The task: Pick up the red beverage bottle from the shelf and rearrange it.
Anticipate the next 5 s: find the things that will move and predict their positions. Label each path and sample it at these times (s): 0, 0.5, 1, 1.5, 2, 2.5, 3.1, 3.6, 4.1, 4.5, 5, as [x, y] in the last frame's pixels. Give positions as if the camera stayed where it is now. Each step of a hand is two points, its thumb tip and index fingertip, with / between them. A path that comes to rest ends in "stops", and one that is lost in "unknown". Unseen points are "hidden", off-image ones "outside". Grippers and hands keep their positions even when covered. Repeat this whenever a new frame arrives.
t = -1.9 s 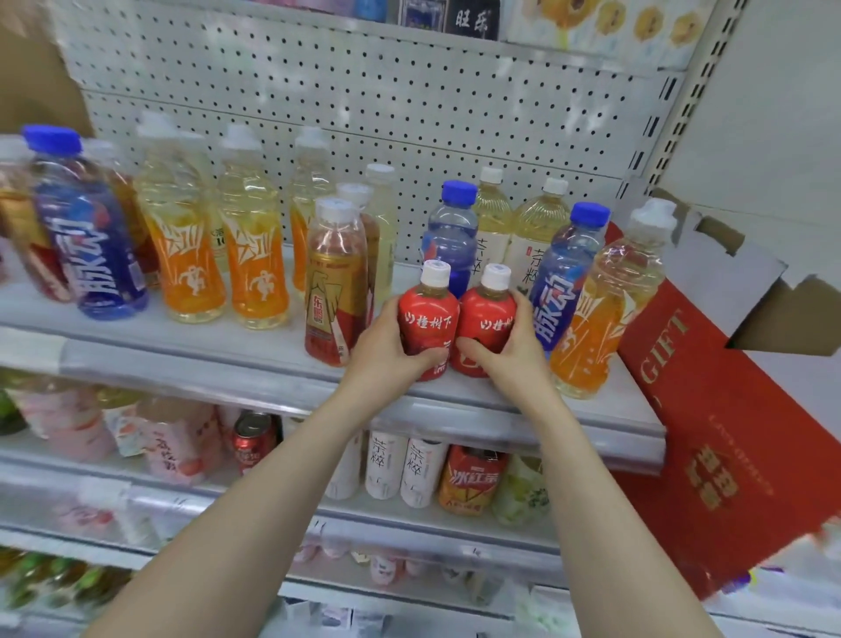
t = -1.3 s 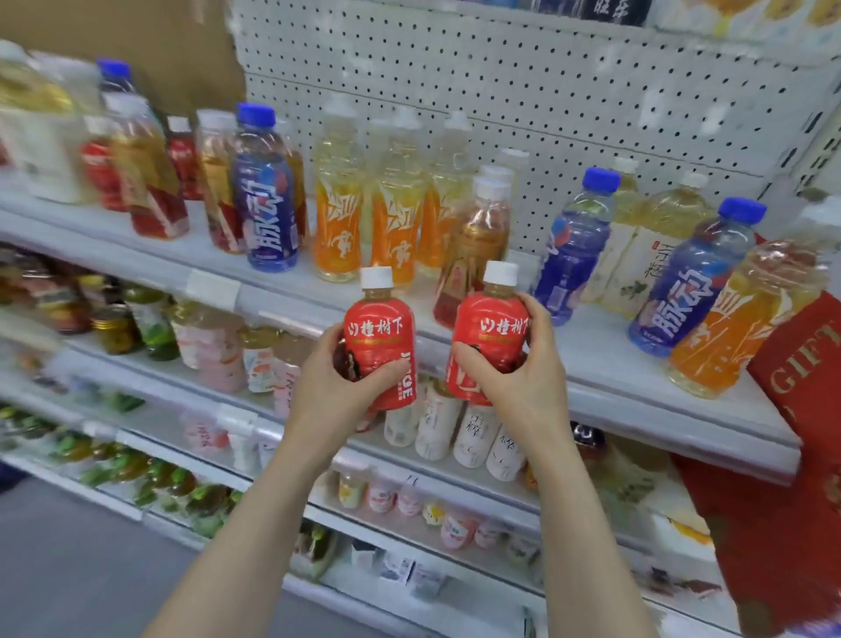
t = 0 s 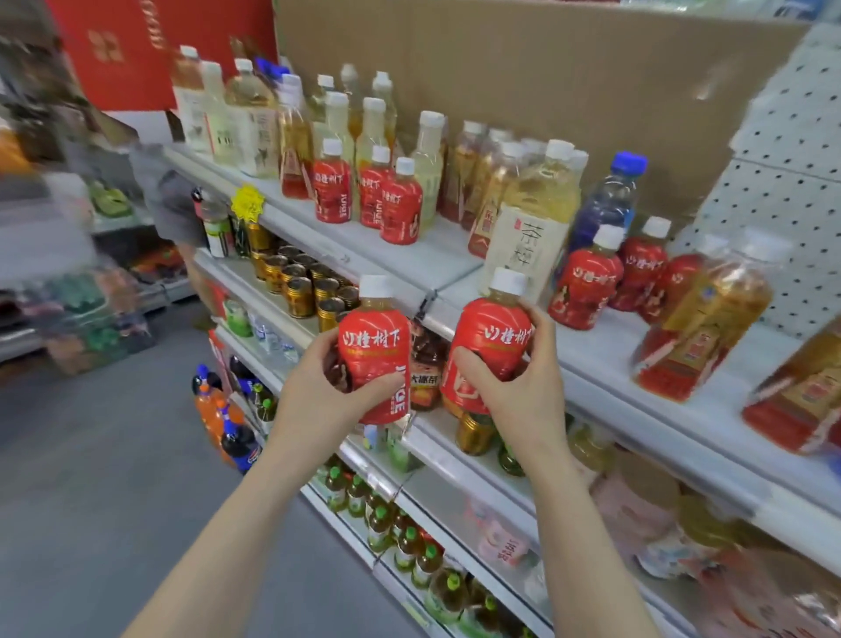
small red juice bottle: [374, 354] [406, 281] [440, 277] [447, 274] [473, 303] [593, 301] [649, 313] stops
small red juice bottle: [489, 346] [531, 309] [606, 314] [634, 307] [668, 296] stops
gold and red energy drink bottle: [706, 320] [706, 320] [706, 320] [706, 320] [708, 314] [798, 333] outside outside outside [558, 306] [409, 196]
gold and red energy drink bottle: [804, 388] [804, 388] [804, 388] [804, 388] [804, 388] [804, 388] [804, 388] outside [679, 306] [458, 284] [332, 222]
left hand: [402, 383]/[359, 323] [413, 307]/[409, 270] [442, 303]/[444, 263] [446, 299]/[452, 261] [472, 333]/[483, 283] [616, 331]/[596, 275] [704, 344]/[699, 263] outside/[823, 342] [698, 328]/[674, 291] [457, 296]/[460, 280] [329, 228]/[339, 214]
right hand: [453, 357]/[511, 302] [481, 297]/[556, 264] [562, 298]/[642, 278] [607, 288]/[670, 242] [659, 304]/[771, 308] [734, 330]/outside [811, 396]/outside outside [788, 409]/outside [533, 315]/[606, 297] [404, 217]/[466, 186]

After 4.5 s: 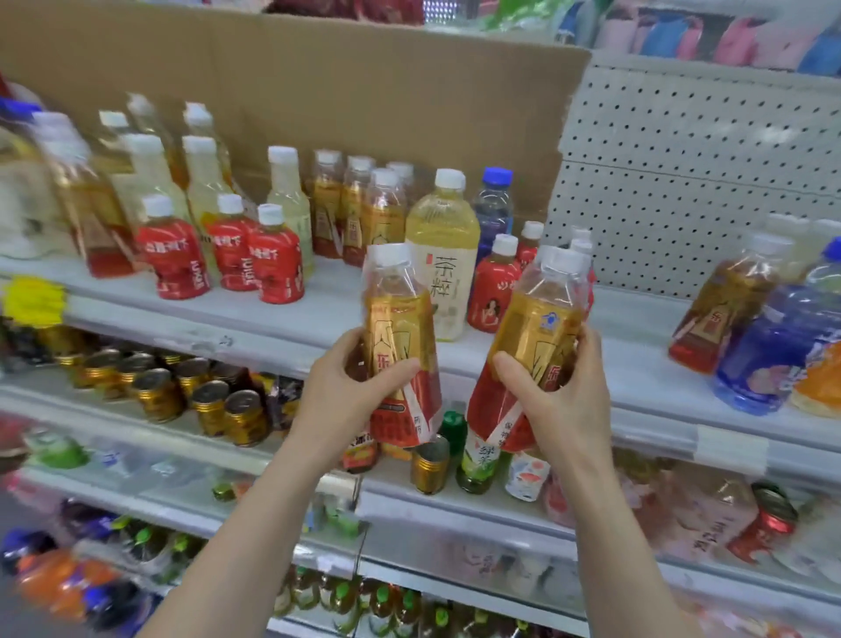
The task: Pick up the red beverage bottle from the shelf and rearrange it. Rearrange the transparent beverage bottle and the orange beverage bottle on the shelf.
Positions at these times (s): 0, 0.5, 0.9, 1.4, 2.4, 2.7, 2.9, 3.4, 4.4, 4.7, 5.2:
gold and red energy drink bottle: [531, 350] [315, 261] [309, 241] [304, 220] [171, 153] [171, 153] [171, 153] [171, 153] [171, 153] [171, 153] hidden
gold and red energy drink bottle: [401, 346] [201, 309] [194, 271] [195, 256] [323, 258] [327, 242] [336, 238] stops
small red juice bottle: [276, 258] [276, 258] [276, 258] [276, 258] [276, 258] [276, 258] [238, 271] [215, 264] [220, 267] [226, 258] [417, 324]
pale yellow C100 bottle: [288, 204] [288, 204] [288, 204] [288, 204] [288, 204] [288, 204] [288, 204] [285, 216] [272, 248] [305, 246] [525, 340]
left hand: [414, 365]/[398, 338] [211, 324]/[212, 296] [205, 289]/[198, 264] [210, 270]/[197, 244] [291, 253]/[268, 201] [275, 264]/[260, 202] [240, 270]/[220, 205] [222, 265]/[182, 197] [227, 276]/[202, 220] [232, 267]/[206, 210] [434, 335]/[405, 266]
right hand: [498, 360]/[548, 318] [304, 282]/[367, 232] [306, 260]/[359, 199] [311, 212]/[351, 181] [296, 235]/[342, 208] [305, 223]/[348, 194] [316, 220]/[360, 193] [266, 176]/[304, 138] [226, 232]/[272, 209] [260, 225]/[313, 203] [505, 315]/[553, 296]

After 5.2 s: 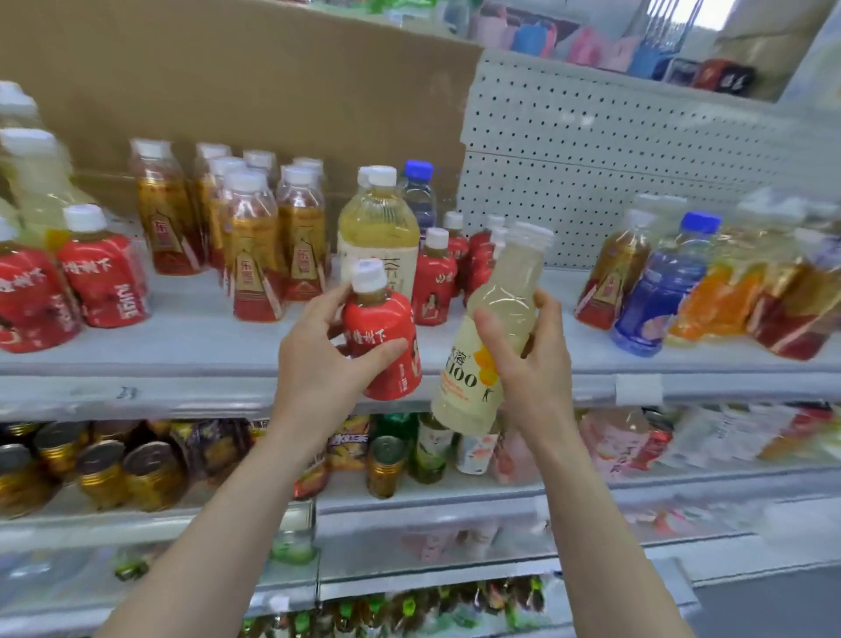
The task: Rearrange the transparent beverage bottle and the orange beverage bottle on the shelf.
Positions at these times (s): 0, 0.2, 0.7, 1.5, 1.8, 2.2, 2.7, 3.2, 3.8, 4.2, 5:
small red juice bottle: [381, 333] [450, 319] [455, 303] stops
pale yellow C100 bottle: [491, 332] [570, 328] [592, 317] [710, 348] [791, 332] outside outside [691, 283] [713, 249] [713, 249] hidden
orange sports drink bottle: [716, 276] [716, 276] [716, 276] [716, 276] [716, 276] [716, 276] [792, 281] [711, 304] [651, 317] [623, 356] [171, 572]
blue Mizone bottle: [664, 287] [664, 287] [664, 287] [664, 287] [664, 287] [664, 287] [664, 287] [664, 287] [664, 287] [673, 285] [354, 409]
left hand: [406, 342]/[359, 274] [475, 328]/[440, 263] [475, 312]/[443, 263] [587, 331]/[579, 282] [684, 310]/[670, 261] [775, 279]/[729, 223] [830, 295]/[780, 266] [753, 312]/[694, 283] [678, 324]/[639, 295] [660, 360]/[610, 342] [236, 563]/[139, 536]
right hand: [480, 312]/[512, 287] [559, 309]/[585, 288] [584, 300]/[598, 279] [702, 329]/[723, 309] [785, 315]/[797, 294] outside outside [690, 276]/[699, 251] [719, 266]/[706, 245] [670, 290]/[689, 250] [337, 438]/[354, 347]

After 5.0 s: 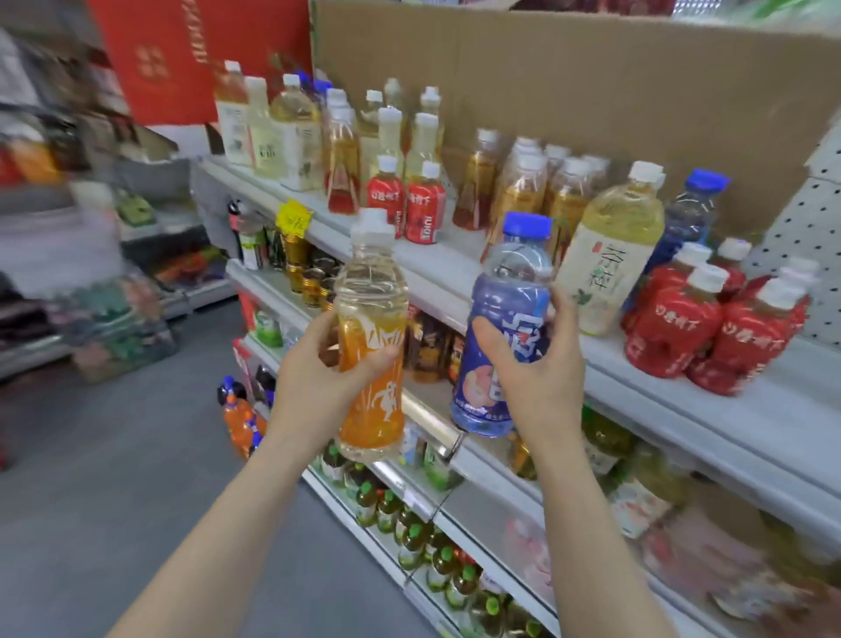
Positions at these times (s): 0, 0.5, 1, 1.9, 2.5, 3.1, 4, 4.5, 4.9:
orange sports drink bottle: [371, 338] [235, 217] [195, 152] [140, 113] [151, 111] [163, 116] [179, 89] [255, 104] [302, 125]
blue Mizone bottle: [506, 326] [335, 228] [289, 174] [217, 112] [246, 124] [261, 124] stops
pale yellow C100 bottle: [264, 129] [264, 129] [264, 129] [264, 129] [264, 129] [264, 137] [272, 165] [317, 178] [344, 182]
left hand: [395, 351]/[369, 312] [251, 225]/[239, 207] [214, 163]/[205, 150] [154, 125]/[167, 123] [172, 125]/[180, 121] [184, 135]/[195, 129] [214, 118]/[233, 118] [298, 137]/[299, 121] [331, 149]/[324, 130]
right hand: [480, 325]/[530, 285] [310, 217]/[350, 195] [259, 160]/[298, 142] [191, 106]/[215, 70] [218, 105]/[243, 70] [262, 96]/[270, 73] [272, 108]/[284, 103] [319, 118]/[334, 113] [350, 127]/[360, 116]

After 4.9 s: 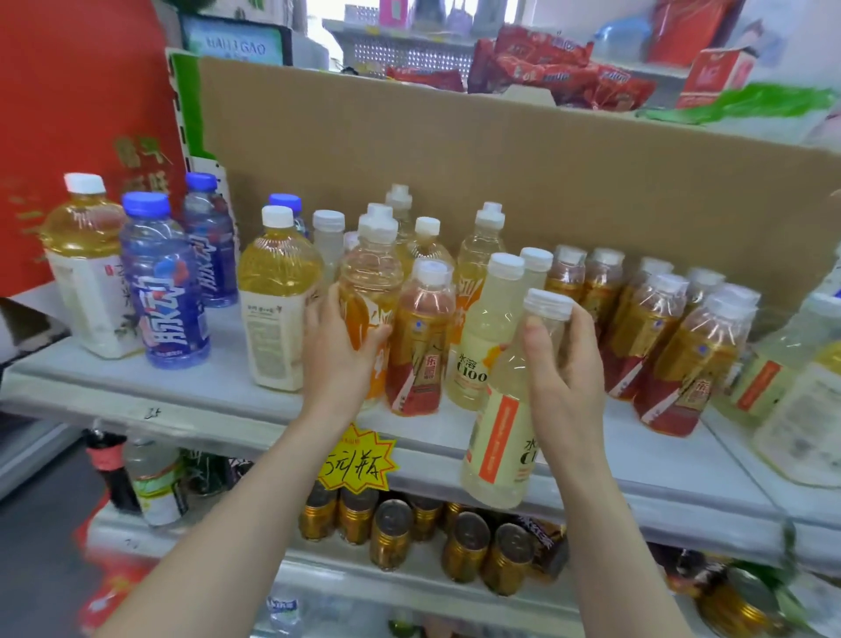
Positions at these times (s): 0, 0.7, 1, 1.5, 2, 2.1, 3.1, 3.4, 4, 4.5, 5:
orange sports drink bottle: [371, 309] [306, 294] [306, 294] [306, 294] [306, 294] [306, 294] [306, 294] [306, 294] [306, 294] hidden hidden
pale yellow C100 bottle: [514, 401] [433, 371] [358, 377] [307, 357] [337, 362] [356, 368] [462, 378] [457, 380] [600, 432] outside outside
gold and red energy drink bottle: [420, 339] [420, 339] [420, 339] [429, 350] [523, 342] [576, 362] [628, 352] stops
small red juice bottle: [525, 387] [525, 387] [525, 387] [525, 387] [525, 387] [525, 387] [525, 387] [522, 388] [734, 447] outside outside
left hand: [386, 321]/[349, 288] [449, 423]/[431, 359] [383, 425]/[366, 372] [331, 397]/[321, 348] [354, 394]/[353, 352] [374, 396]/[371, 355] [497, 404]/[452, 360] [488, 409]/[454, 370] [627, 468]/[593, 414] outside outside
right hand: [533, 319]/[534, 296] [447, 286]/[446, 278] [450, 269]/[467, 248] [407, 315]/[448, 289] [497, 326]/[560, 304] [563, 339]/[618, 320] [622, 345]/[679, 320] [511, 376]/[548, 345] [718, 422]/[775, 391] outside outside

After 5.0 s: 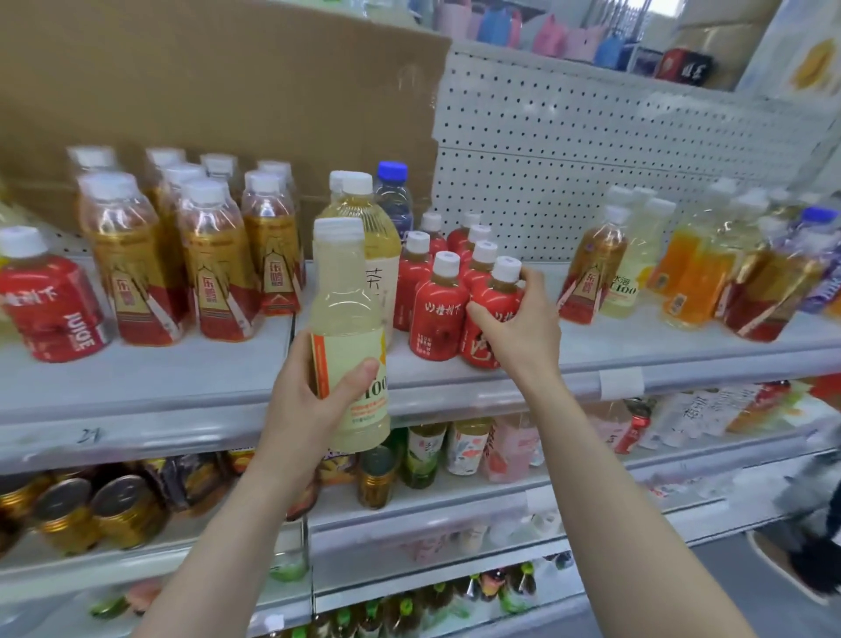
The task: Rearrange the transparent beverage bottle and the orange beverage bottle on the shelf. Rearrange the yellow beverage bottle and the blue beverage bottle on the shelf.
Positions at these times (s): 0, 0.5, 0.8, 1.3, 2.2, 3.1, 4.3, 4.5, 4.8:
pale yellow C100 bottle: [350, 337] [370, 327] [455, 330] [714, 277] [633, 263] [660, 229] hidden hidden hidden
gold and red energy drink bottle: [593, 266] [593, 266] [593, 266] [593, 266] [583, 284] [635, 297] [517, 445] [388, 499] [179, 570]
gold and red energy drink bottle: [778, 289] [778, 289] [778, 289] [778, 289] [778, 289] [777, 283] [579, 370] [483, 394] [325, 421]
left hand: [375, 366]/[353, 325] [393, 357]/[375, 313] [478, 363]/[448, 306] [636, 266]/[609, 242] [615, 293]/[588, 256] [670, 314]/[639, 281] [597, 453]/[481, 425] [477, 509]/[346, 478] [272, 584]/[112, 546]
right hand: [468, 303]/[505, 272] [470, 288]/[502, 272] [494, 242]/[502, 226] [715, 217]/[724, 200] [621, 221]/[641, 199] [775, 284]/[818, 265] [627, 382]/[594, 323] [517, 405]/[491, 346] [310, 439]/[323, 368]

